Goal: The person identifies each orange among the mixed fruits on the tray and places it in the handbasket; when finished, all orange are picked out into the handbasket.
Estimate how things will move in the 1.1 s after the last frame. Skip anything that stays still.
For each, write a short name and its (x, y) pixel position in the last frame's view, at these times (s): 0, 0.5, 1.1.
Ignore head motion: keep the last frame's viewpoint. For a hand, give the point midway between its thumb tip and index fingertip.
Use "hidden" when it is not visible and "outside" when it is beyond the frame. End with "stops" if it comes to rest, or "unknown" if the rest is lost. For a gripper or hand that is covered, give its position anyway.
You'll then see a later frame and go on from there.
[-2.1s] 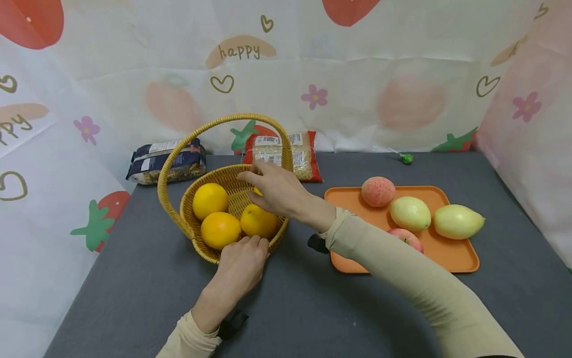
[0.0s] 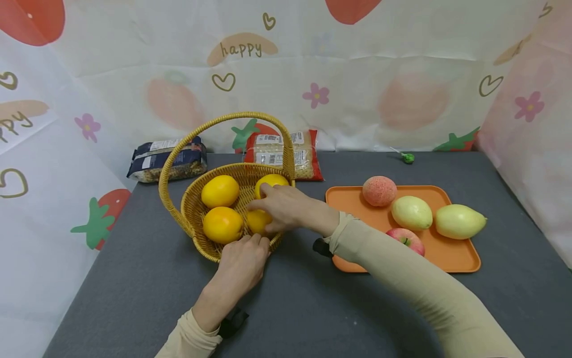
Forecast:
right hand: (255, 217) (255, 214) (265, 209)

